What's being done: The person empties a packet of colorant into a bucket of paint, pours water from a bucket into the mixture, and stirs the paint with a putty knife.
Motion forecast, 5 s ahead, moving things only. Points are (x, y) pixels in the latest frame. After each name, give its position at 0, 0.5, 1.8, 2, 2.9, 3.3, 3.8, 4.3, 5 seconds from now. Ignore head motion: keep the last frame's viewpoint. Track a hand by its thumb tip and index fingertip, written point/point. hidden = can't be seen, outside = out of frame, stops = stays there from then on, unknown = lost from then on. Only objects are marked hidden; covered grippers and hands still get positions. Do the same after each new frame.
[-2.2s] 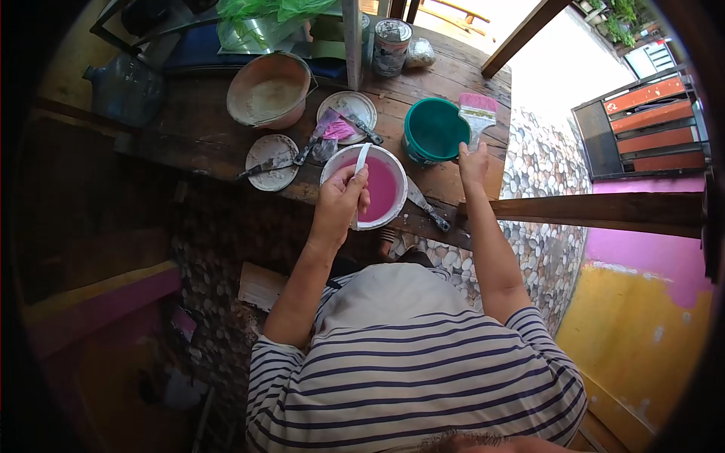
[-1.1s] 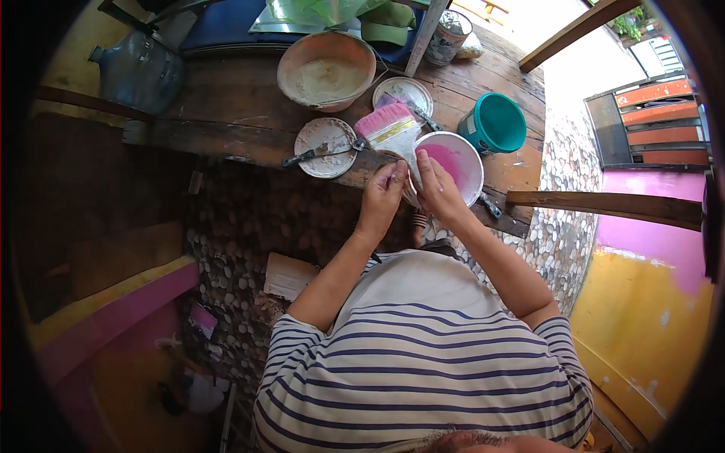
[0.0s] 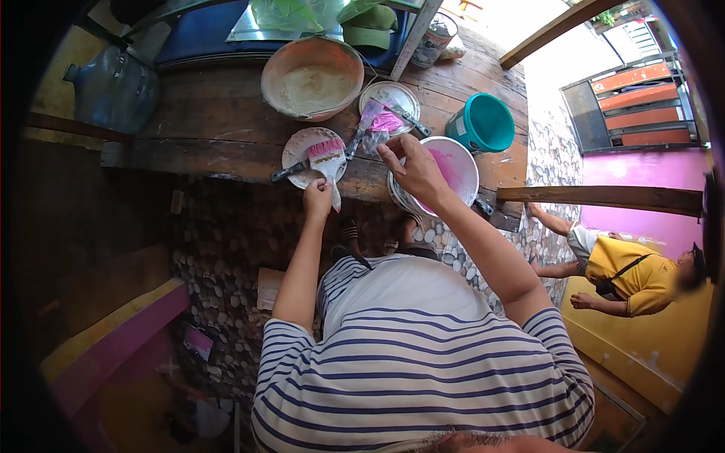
plastic packet of pink colorant: (382, 123) (382, 123) (385, 122) (388, 118) (431, 89) (489, 77) (515, 120) (507, 133) (498, 136)
left hand: (330, 181)/(325, 181) (355, 173)/(345, 160) (385, 149)/(378, 136) (388, 133)/(384, 124) (430, 51)/(431, 57) (493, 39)/(494, 44) (495, 87)/(488, 82) (474, 138)/(473, 140) (458, 132)/(457, 132)
right hand: (381, 150)/(393, 147) (379, 145)/(392, 139) (454, 149)/(456, 149) (460, 154)/(461, 154) (462, 132)/(472, 122) (474, 88)/(482, 78) (505, 113)/(496, 110) (510, 131)/(497, 133) (525, 132)/(508, 132)

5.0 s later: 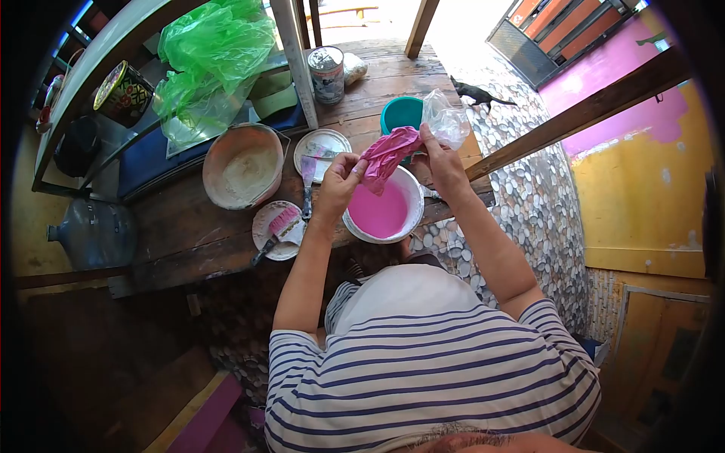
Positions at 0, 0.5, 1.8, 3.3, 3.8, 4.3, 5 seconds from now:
plastic packet of pink colorant: (406, 143) (406, 154) (408, 208) (387, 205) (387, 216) (390, 216) (395, 211)
left hand: (364, 162)/(365, 161) (365, 180)/(362, 180) (390, 211)/(408, 214) (409, 212)/(412, 212) (413, 233)/(403, 229) (409, 234)/(403, 232) (391, 214)/(402, 214)
right hand: (424, 126)/(411, 134) (425, 131)/(406, 139) (408, 218)/(404, 208) (395, 201)/(391, 209) (396, 208)/(393, 213) (391, 209)/(390, 210) (391, 199)/(387, 198)

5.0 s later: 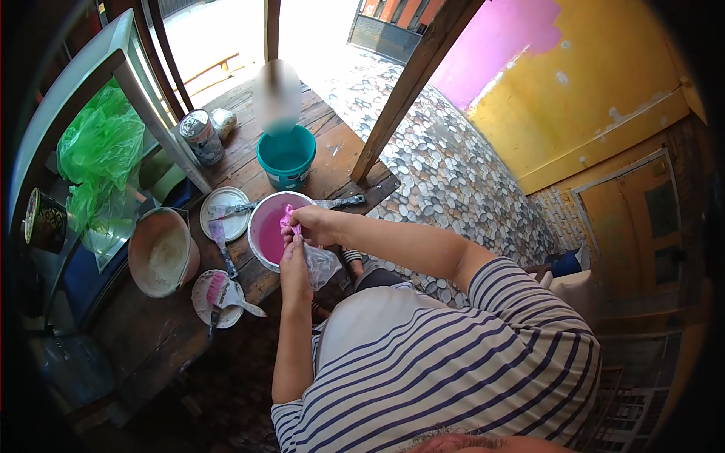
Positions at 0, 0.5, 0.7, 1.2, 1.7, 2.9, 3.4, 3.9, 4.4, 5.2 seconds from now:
plastic packet of pink colorant: (297, 232) (292, 231) (290, 229) (282, 231) (283, 233) (282, 225) (284, 229) (280, 225) (281, 218) (287, 219)
left hand: (293, 236)/(304, 232) (293, 235)/(302, 230) (289, 234)/(298, 229) (295, 238)/(292, 236) (307, 244)/(300, 245) (288, 230)/(300, 228) (293, 231)/(301, 232) (299, 235)/(299, 242) (308, 240)/(304, 241) (295, 223)/(310, 222)
right hand: (289, 224)/(285, 225) (287, 232)/(287, 237) (283, 233)/(283, 239) (281, 225)/(277, 230) (288, 226)/(284, 228) (284, 219)/(275, 230) (284, 232)/(277, 243) (281, 232)/(279, 240) (289, 222)/(286, 224) (278, 196)/(277, 218)

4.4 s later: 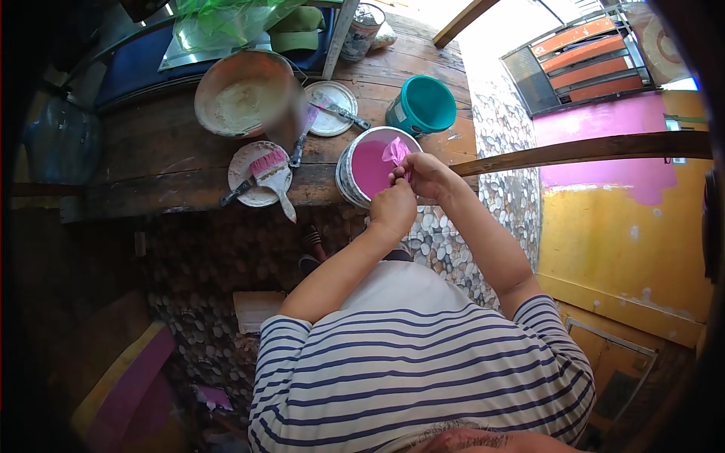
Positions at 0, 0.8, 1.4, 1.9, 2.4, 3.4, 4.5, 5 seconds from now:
plastic packet of pink colorant: (398, 156) (403, 162) (405, 168) (400, 170) (395, 172) (407, 172) (404, 165) (401, 162)
left hand: (405, 193)/(399, 191) (410, 171)/(418, 180) (406, 172)/(409, 174) (398, 168)/(404, 172) (393, 165)/(396, 169) (419, 184)/(404, 175) (421, 182)/(408, 173) (417, 178)/(408, 173)
right hand: (401, 165)/(397, 164) (412, 137)/(395, 153) (409, 148)/(410, 151) (413, 156)/(407, 151) (413, 169)/(409, 174) (404, 162)/(395, 168) (400, 154)/(396, 166) (398, 159)/(397, 169)

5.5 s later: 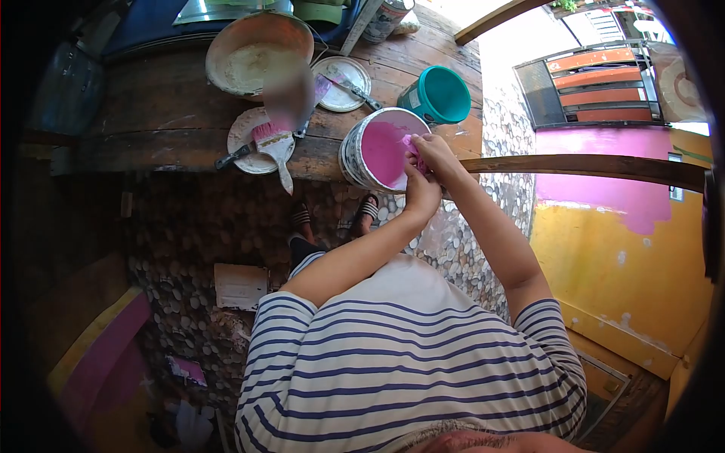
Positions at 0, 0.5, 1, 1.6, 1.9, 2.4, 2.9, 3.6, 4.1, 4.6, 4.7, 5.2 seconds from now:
left hand: (430, 171)/(415, 155) (429, 173)/(418, 166) (428, 169)/(418, 161) (414, 154)/(411, 158) (407, 158)/(404, 155) (404, 151)/(398, 150) (413, 159)/(414, 159) (421, 160)/(433, 164) (420, 159)/(431, 161) (416, 149)/(424, 149) stops
right hand: (412, 135)/(409, 146) (409, 139)/(408, 139) (404, 137)/(404, 141) (423, 139)/(426, 145) (426, 128)/(430, 133) (429, 137)/(427, 145) (436, 135)/(431, 141) (421, 167)/(416, 174) (424, 172)/(423, 177) (424, 178)/(428, 184) (424, 180)/(427, 184) (437, 174)/(433, 180)

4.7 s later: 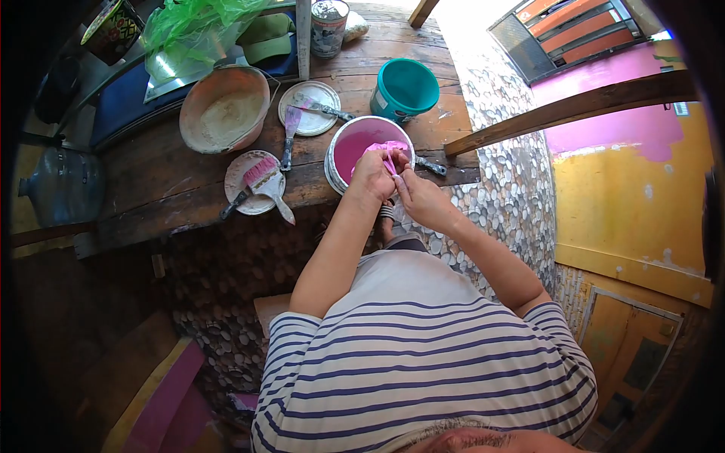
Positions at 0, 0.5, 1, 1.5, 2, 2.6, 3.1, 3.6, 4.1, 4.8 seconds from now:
plastic packet of pink colorant: (390, 154) (381, 149) (381, 152) (380, 149) (383, 150) (380, 148) (387, 149) (384, 147) (382, 143) (378, 139)
left hand: (388, 152)/(395, 149) (388, 150)/(392, 154) (387, 149)/(395, 158) (391, 150)/(402, 156) (394, 153)/(399, 161) (400, 155)/(397, 166) (402, 154)/(404, 162) (408, 159)/(409, 166) (409, 160)/(407, 154) (410, 161)/(407, 166)
right hand: (398, 181)/(405, 183) (413, 170)/(413, 177) (398, 148)/(398, 148) (400, 163)/(399, 154) (409, 139)/(408, 141) (393, 150)/(400, 153) (404, 141)/(400, 150) (389, 157)/(387, 167) (387, 150)/(386, 162) (384, 142)/(388, 153)

